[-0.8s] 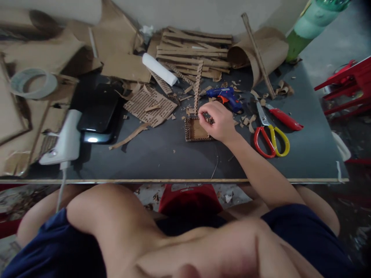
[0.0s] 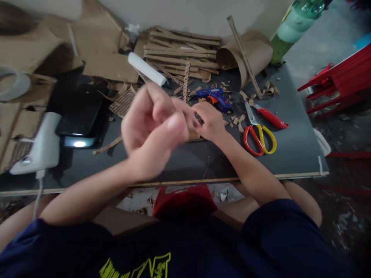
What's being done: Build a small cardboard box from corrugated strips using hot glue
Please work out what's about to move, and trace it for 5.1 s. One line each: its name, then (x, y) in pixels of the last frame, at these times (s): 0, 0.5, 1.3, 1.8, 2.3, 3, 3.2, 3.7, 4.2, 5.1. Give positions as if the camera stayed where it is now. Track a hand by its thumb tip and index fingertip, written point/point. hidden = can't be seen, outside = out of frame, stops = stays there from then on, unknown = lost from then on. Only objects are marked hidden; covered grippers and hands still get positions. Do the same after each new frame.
narrow corrugated cardboard strip: (186, 83) (191, 91) (190, 95) (187, 97) (183, 83) (180, 84) (182, 86) (184, 88) (179, 85) (185, 90)
left hand: (179, 129)/(180, 131) (188, 119)/(180, 117) (180, 120)/(175, 127) (182, 121)/(174, 129) (183, 114)/(179, 120) (185, 116)/(180, 120) (183, 117)/(178, 125) (185, 121)/(179, 127) (190, 122)/(181, 121) (186, 120)/(180, 128)

